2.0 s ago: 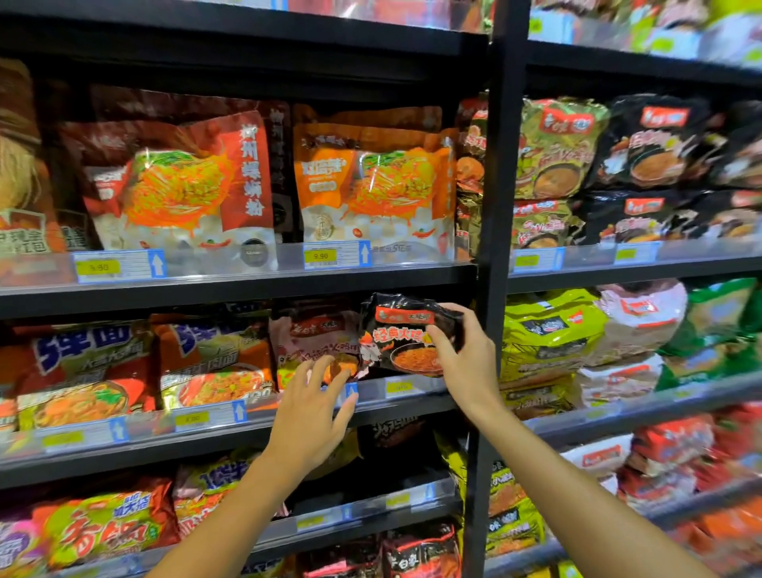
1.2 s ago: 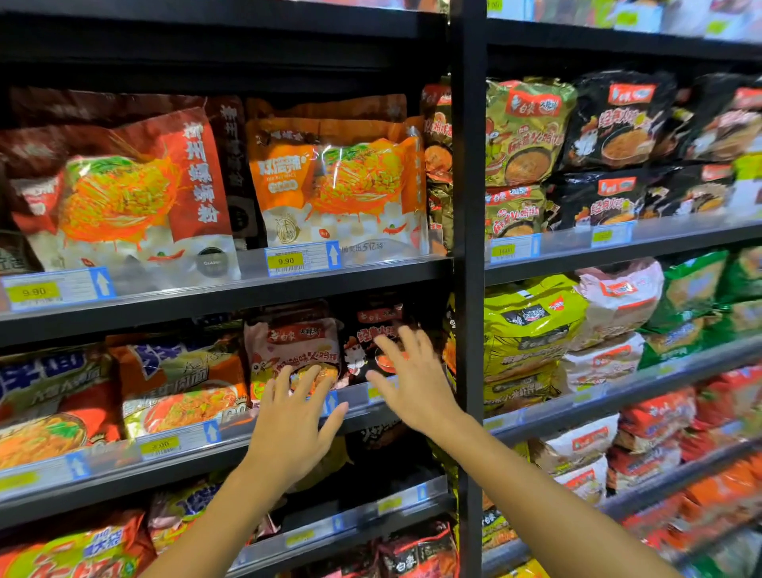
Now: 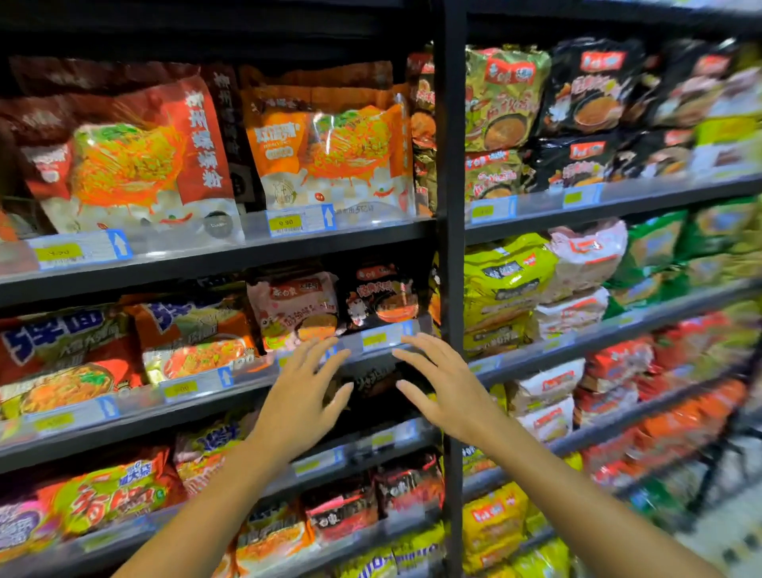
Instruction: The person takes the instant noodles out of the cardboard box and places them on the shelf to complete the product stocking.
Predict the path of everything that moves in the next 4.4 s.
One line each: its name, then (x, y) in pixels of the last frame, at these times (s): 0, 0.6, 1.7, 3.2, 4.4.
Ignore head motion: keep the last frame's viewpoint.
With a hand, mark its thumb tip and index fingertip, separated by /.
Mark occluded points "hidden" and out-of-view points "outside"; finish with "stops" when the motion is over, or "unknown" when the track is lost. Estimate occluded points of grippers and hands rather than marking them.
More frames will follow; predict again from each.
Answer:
left hand: (351, 384)/(348, 352) outside/(517, 570) outside outside outside
right hand: (401, 381)/(395, 351) outside outside outside outside

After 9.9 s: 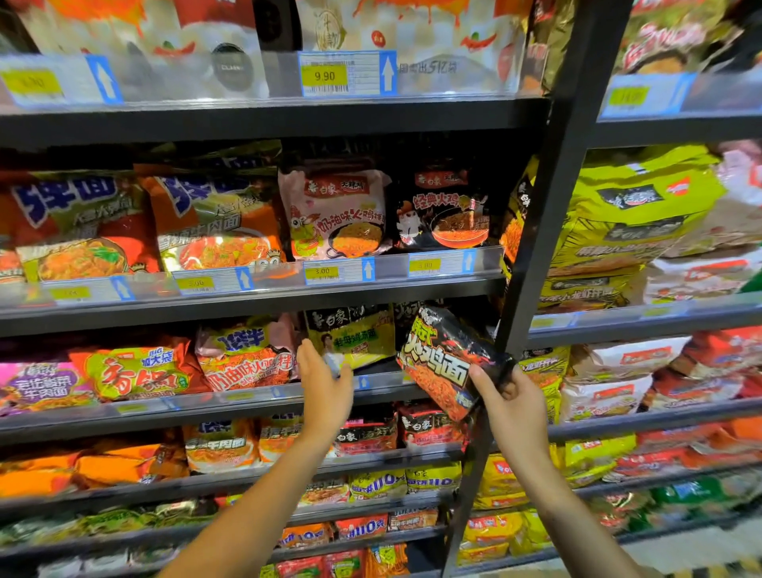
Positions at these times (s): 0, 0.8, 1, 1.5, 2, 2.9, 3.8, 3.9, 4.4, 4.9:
black spicy chicken noodle packet: (450, 361) (414, 338) (423, 328) (423, 328) (423, 328) (423, 328) (423, 328) (423, 328) hidden hidden
left hand: (345, 364)/(324, 344) (377, 376)/(365, 351) (373, 376)/(363, 351) (375, 376)/(362, 354) (375, 377)/(357, 358) (374, 380)/(355, 358) (480, 562)/(463, 507) outside/(526, 547) outside outside
right hand: (476, 372)/(478, 368) (429, 340)/(437, 341) (402, 358)/(402, 344) (404, 359)/(414, 347) (401, 357)/(408, 350) (411, 353)/(422, 349) outside outside outside outside

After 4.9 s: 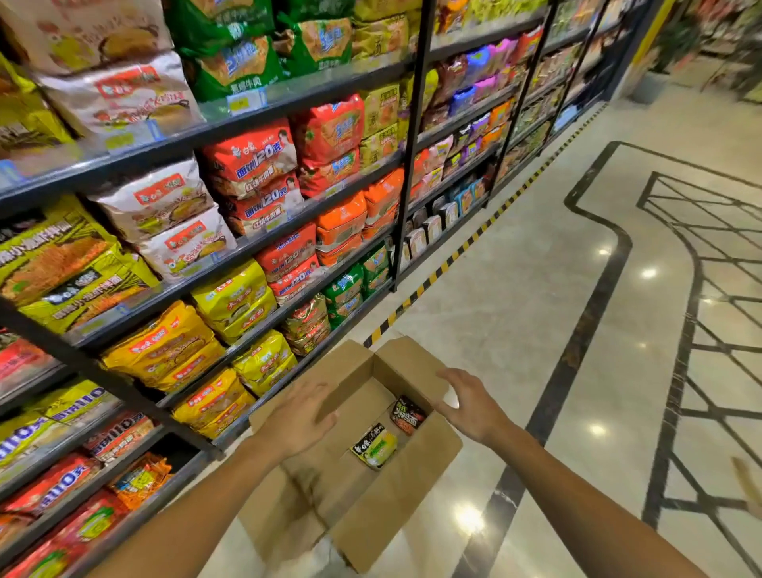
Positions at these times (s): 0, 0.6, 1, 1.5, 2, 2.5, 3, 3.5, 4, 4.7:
yellow-green noodle packet with black band: (375, 446) (375, 446) (375, 446) (375, 446) (375, 446) (376, 445) (362, 430) (314, 381) (223, 325) (57, 378)
black spicy chicken noodle packet: (408, 415) (408, 415) (408, 415) (407, 418) (408, 424) (408, 426) (395, 410) (375, 374) (330, 296) (254, 283)
left hand: (340, 410)/(334, 382) (352, 394)/(348, 393) (370, 416)/(366, 408) (368, 447)/(365, 442) (365, 457)/(361, 453) (375, 451)/(367, 455) (360, 435)/(356, 435) (306, 390)/(305, 387) (198, 341)/(189, 335) outside
right hand: (432, 401)/(438, 374) (430, 373)/(433, 360) (420, 396)/(422, 384) (407, 420)/(408, 406) (402, 431)/(403, 424) (399, 433)/(397, 425) (397, 406)/(390, 405) (378, 364)/(377, 344) (337, 288)/(334, 266) (282, 278)/(268, 238)

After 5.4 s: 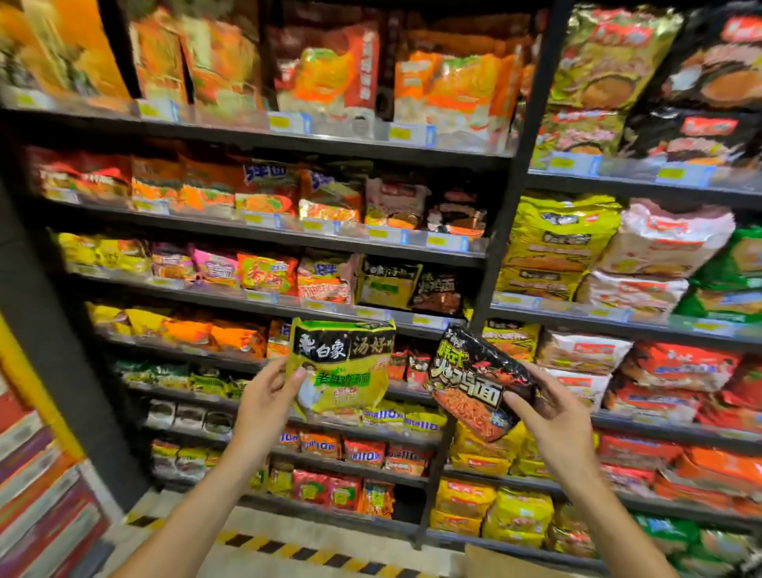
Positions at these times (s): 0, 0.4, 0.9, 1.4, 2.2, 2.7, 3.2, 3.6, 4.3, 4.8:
yellow-green noodle packet with black band: (341, 368) (314, 339) (356, 312) (374, 290) (391, 295) (379, 294) stops
black spicy chicken noodle packet: (479, 384) (433, 358) (432, 331) (434, 323) (434, 319) (435, 290) stops
left hand: (305, 370)/(299, 354) (279, 339)/(283, 331) (328, 306)/(329, 295) (349, 286)/(345, 276) (369, 295)/(368, 295) (400, 314)/(405, 294) (388, 316)/(385, 296) (390, 312)/(390, 299) (394, 306)/(393, 296) (395, 310)/(396, 299)
right hand: (508, 399)/(516, 366) (456, 368)/(465, 337) (451, 338)/(458, 314) (449, 329)/(456, 305) (449, 325)/(457, 304) (448, 291)/(455, 272) (452, 293)/(451, 295) (430, 309)/(431, 291) (412, 311)/(417, 304) (417, 311)/(420, 305)

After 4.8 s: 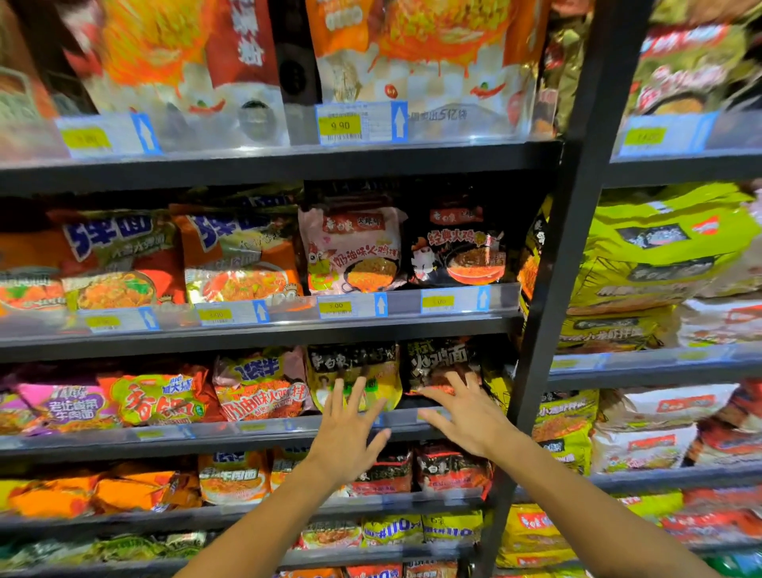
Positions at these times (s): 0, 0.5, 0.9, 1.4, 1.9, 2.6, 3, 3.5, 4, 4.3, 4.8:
left hand: (392, 429)/(385, 391) (380, 312)/(382, 279) (394, 288)/(372, 286) (322, 297)/(324, 268) (93, 310)/(116, 292) (101, 325)/(124, 290) outside outside outside outside outside
right hand: (424, 409)/(423, 388) (440, 316)/(435, 280) (429, 278)/(442, 297) (422, 279)/(426, 275) (190, 309)/(206, 283) (162, 312)/(200, 297) (4, 334)/(33, 298) outside outside outside outside

